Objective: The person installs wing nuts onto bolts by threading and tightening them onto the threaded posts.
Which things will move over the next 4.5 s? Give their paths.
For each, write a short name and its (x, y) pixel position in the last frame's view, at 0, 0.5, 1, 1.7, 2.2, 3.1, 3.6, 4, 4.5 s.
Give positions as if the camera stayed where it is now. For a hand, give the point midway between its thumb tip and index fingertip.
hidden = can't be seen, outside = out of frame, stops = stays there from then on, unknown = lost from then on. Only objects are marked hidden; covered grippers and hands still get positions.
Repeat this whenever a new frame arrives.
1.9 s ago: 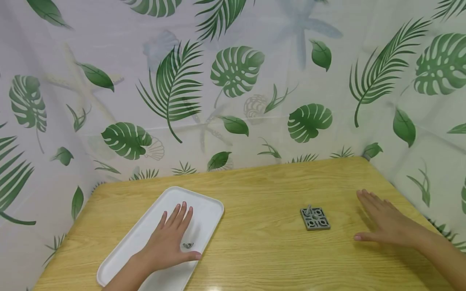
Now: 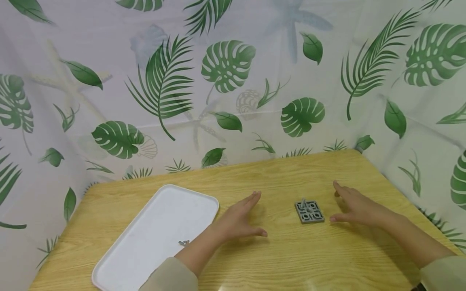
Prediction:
square gray metal plate with threaded bolt: (309, 212) (309, 212) (309, 212) (309, 212) (308, 212) (307, 213) (305, 214) (298, 215) (291, 215)
left hand: (269, 206) (274, 197) (285, 205) (295, 207) (300, 208) (302, 209) (300, 210) (293, 210) (286, 211)
right hand: (330, 195) (325, 201) (325, 202) (318, 205) (317, 206) (316, 208) (315, 210) (309, 211) (301, 210)

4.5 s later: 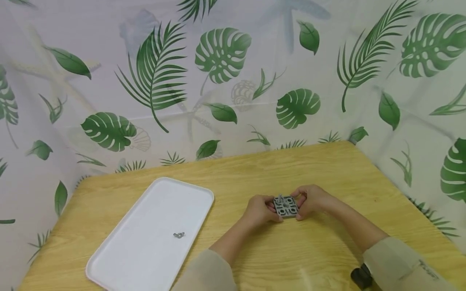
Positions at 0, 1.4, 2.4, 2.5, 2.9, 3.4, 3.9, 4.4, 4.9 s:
square gray metal plate with threaded bolt: (285, 207) (266, 216) (251, 224) (252, 225) (251, 230) (249, 230) (246, 230) stops
left hand: (281, 203) (263, 212) (250, 220) (250, 221) (249, 225) (248, 226) (245, 226) (244, 223) (228, 219)
right hand: (295, 202) (278, 211) (265, 218) (265, 219) (265, 222) (263, 224) (259, 223) stops

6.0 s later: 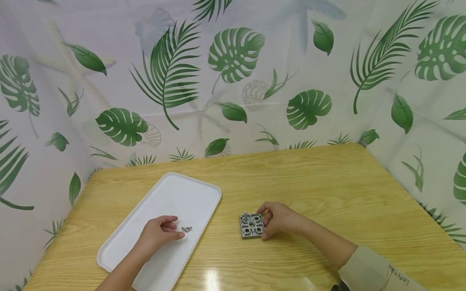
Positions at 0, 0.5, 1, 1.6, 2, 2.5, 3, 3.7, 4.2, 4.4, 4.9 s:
small metal wing nut: (186, 229) (186, 229) (189, 230) (190, 228) (206, 219) (237, 212) (245, 211) stops
left hand: (193, 220) (198, 225) (199, 226) (199, 222) (215, 215) (244, 209) (251, 208) (253, 207) (252, 206) stops

